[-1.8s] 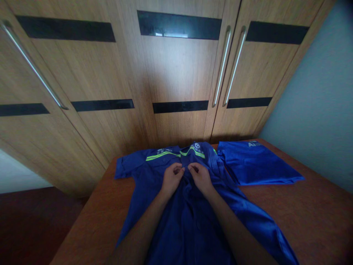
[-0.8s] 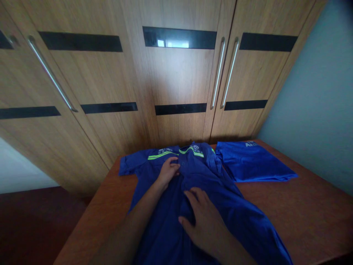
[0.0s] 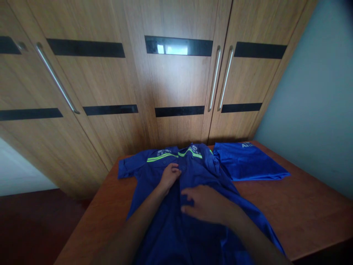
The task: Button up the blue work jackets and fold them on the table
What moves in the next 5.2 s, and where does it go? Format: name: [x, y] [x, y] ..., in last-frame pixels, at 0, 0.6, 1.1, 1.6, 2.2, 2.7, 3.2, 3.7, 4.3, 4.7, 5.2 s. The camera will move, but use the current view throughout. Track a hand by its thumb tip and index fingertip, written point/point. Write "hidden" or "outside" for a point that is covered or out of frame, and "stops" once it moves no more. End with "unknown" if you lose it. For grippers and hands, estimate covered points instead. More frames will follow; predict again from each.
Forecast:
blue work jacket with neon reflective stripe: [186, 202] [187, 197] [190, 193] stops
left hand: [182, 172]/[180, 166] [179, 166]/[184, 165] [182, 164]/[183, 161] [184, 152]/[182, 152] [183, 154]/[183, 153] [182, 155]/[183, 154] [183, 156]/[184, 154] [179, 152]/[178, 151] [181, 155]/[181, 154] stops
right hand: [184, 208]/[179, 197] [189, 163]/[185, 160] [192, 158]/[190, 156] [193, 160]/[190, 155] [192, 158]/[190, 150] [190, 158]/[189, 152] [190, 163]/[185, 154] [192, 160]/[189, 152] [193, 159]/[190, 150] [189, 157]/[186, 153] [189, 155]/[186, 155]

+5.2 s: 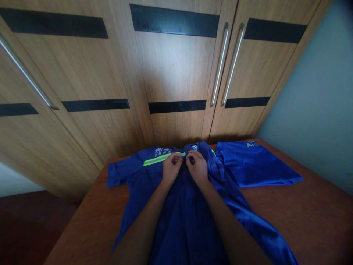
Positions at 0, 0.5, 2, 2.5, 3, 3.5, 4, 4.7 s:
right hand: [189, 158]/[186, 158] [186, 161]/[182, 154] [188, 158]/[186, 157] [189, 157]/[186, 154] [187, 162]/[183, 158] [183, 169]/[182, 155] [184, 163]/[182, 157] [188, 157]/[185, 158]

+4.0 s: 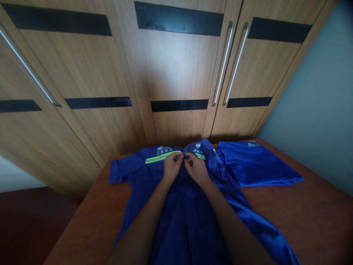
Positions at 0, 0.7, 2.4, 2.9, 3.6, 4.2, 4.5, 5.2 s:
blue work jacket with neon reflective stripe: [189, 202] [190, 203] [188, 201] [189, 200] [186, 199] [182, 193] [181, 190] [174, 201]
left hand: [184, 156]/[184, 156] [185, 156]/[185, 155] [182, 160]/[180, 158] [173, 155]/[171, 149] [157, 143]/[158, 143] [145, 140]/[143, 142] [144, 128]/[147, 125] [168, 155]/[168, 151]
right hand: [186, 161]/[183, 155] [189, 156]/[187, 157] [195, 150]/[195, 156] [189, 156]/[187, 146] [199, 146]/[200, 143] [221, 129]/[216, 121] unknown

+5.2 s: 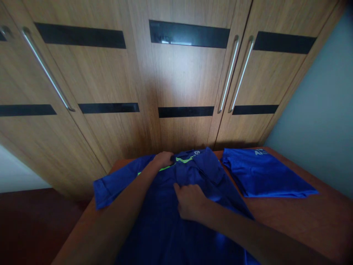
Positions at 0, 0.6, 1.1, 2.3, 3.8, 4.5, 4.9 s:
blue work jacket with neon reflective stripe: [179, 208] [185, 209] [184, 208] [189, 208] [192, 193] [190, 211] [189, 209]
left hand: [173, 161]/[173, 157] [173, 146]/[173, 147] [172, 155]/[173, 157] [151, 160]/[146, 160] [133, 127]/[133, 128] [148, 155]/[146, 159] [143, 151]/[144, 150]
right hand: [180, 207]/[174, 186] [184, 228]/[176, 212] [188, 171]/[185, 170] [211, 150]/[215, 150] [255, 114]/[248, 116] [230, 150]/[224, 149] [235, 146]/[231, 140]

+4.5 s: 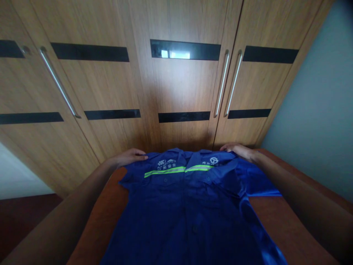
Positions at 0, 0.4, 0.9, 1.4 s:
blue work jacket with neon reflective stripe: [189, 210] [187, 208] [185, 200] [186, 205]
left hand: [149, 157]/[148, 162] [145, 154]/[146, 153] [146, 149]/[147, 150] [163, 173]/[164, 167]
right hand: [226, 152]/[221, 151] [229, 148]/[227, 143] [215, 142]/[211, 141] [209, 179]/[206, 170]

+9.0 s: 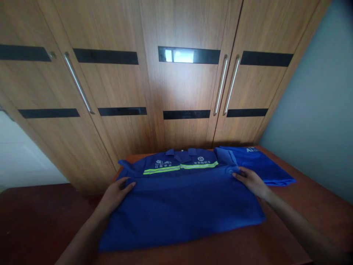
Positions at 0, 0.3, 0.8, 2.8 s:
blue work jacket with neon reflective stripe: [185, 198] [184, 197] [176, 200] [172, 200]
right hand: [232, 175]/[231, 176] [226, 176]/[225, 175] [220, 180]/[217, 175] [238, 203]/[233, 194]

